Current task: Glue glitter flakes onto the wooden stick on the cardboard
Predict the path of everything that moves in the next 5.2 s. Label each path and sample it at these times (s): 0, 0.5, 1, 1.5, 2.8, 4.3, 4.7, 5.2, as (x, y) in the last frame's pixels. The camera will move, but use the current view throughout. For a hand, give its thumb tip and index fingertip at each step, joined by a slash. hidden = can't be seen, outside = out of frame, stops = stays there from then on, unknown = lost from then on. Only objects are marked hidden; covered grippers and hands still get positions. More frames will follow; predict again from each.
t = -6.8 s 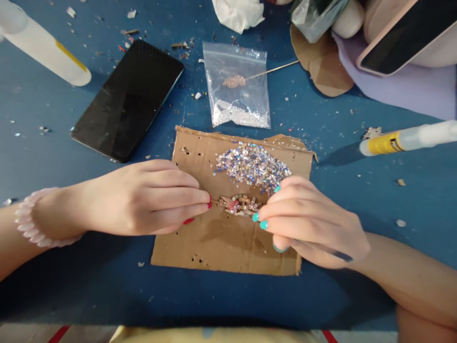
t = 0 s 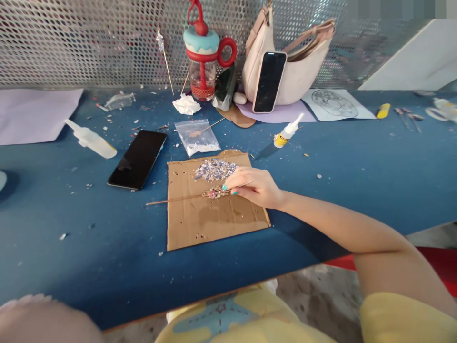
metal tweezers: (237, 188) (241, 178) (240, 167) (240, 166) (244, 165) (230, 173) stops
right hand: (231, 192)/(227, 192) (232, 184)/(228, 186) (232, 172)/(228, 172) (233, 169)/(230, 173) (235, 167)/(232, 171) (221, 173)/(218, 178) stops

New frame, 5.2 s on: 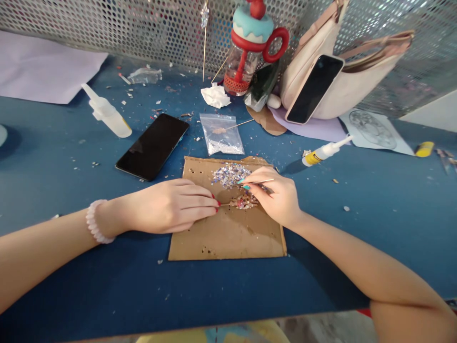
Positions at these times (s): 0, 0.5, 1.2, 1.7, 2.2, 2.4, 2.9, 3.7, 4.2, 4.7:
metal tweezers: (256, 183) (258, 182) (257, 182) (256, 181) (263, 189) (264, 193) (262, 196) (259, 203) stops
wooden stick with glitter-covered tip: (228, 204) (228, 204) (228, 204) (228, 203) (227, 204) (226, 204) (224, 206) (222, 213) stops
right hand: (247, 181)/(242, 184) (248, 181)/(245, 184) (248, 181)/(242, 185) (248, 181)/(242, 185) (253, 189)/(248, 192) (254, 192)/(249, 197) (252, 196)/(246, 201) (246, 205)/(243, 208) stops

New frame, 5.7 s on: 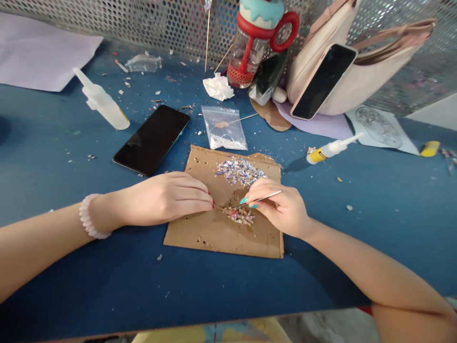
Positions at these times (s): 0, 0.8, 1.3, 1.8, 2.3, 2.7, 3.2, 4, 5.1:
metal tweezers: (260, 199) (261, 198) (261, 199) (262, 198) (262, 198) (263, 199) (260, 199) (260, 198) (273, 182)
left hand: (198, 209)/(212, 207) (199, 208)/(213, 208) (200, 207)/(211, 207) (200, 207)/(211, 208) (200, 207)/(212, 207) (198, 207)/(212, 207) outside outside/(248, 337) (193, 187)/(207, 173)
right hand: (248, 203)/(245, 204) (250, 202)/(246, 205) (249, 202)/(245, 205) (251, 200)/(246, 203) (250, 201)/(246, 204) (251, 202)/(247, 204) (253, 203)/(248, 203) (253, 202)/(247, 202) (262, 184)/(257, 186)

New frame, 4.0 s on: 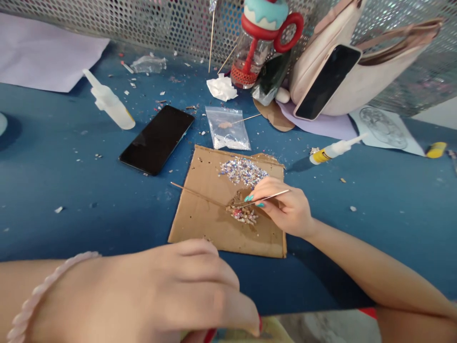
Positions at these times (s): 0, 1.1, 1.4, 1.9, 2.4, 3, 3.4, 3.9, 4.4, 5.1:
metal tweezers: (264, 198) (276, 182) (277, 176) (272, 177) (269, 178) (270, 178) (269, 176) (274, 179) (279, 207) (275, 211)
left hand: outside/(254, 333) (197, 186)/(210, 172) (196, 185)/(210, 173) (196, 185)/(210, 174) (198, 185)/(209, 174) (198, 185)/(209, 174) (198, 184)/(210, 174) (197, 185)/(210, 175) (202, 221)/(220, 218) (200, 220)/(224, 220)
right hand: (256, 202)/(251, 202) (265, 184)/(260, 186) (266, 178)/(262, 179) (263, 177)/(257, 179) (261, 177)/(254, 181) (260, 177)/(255, 180) (260, 176)/(255, 179) (263, 178)/(258, 181) (267, 204)/(260, 208) (262, 209)/(256, 213)

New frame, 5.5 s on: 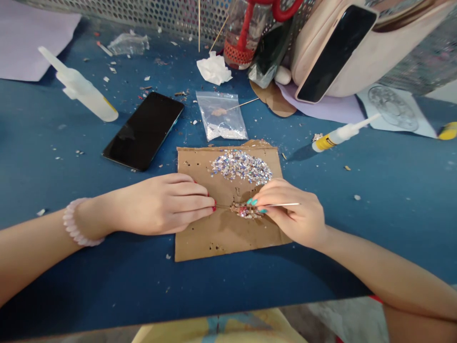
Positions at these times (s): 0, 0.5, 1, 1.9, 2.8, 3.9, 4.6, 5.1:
metal tweezers: (272, 205) (273, 206) (273, 206) (295, 162) (301, 158) (286, 156) (277, 166) (287, 158)
right hand: (260, 204)/(252, 208) (260, 203)/(254, 208) (260, 203)/(255, 208) (284, 163)/(280, 165) (290, 159)/(284, 160) (277, 155)/(271, 159) (265, 165)/(261, 167) (275, 157)/(269, 161)

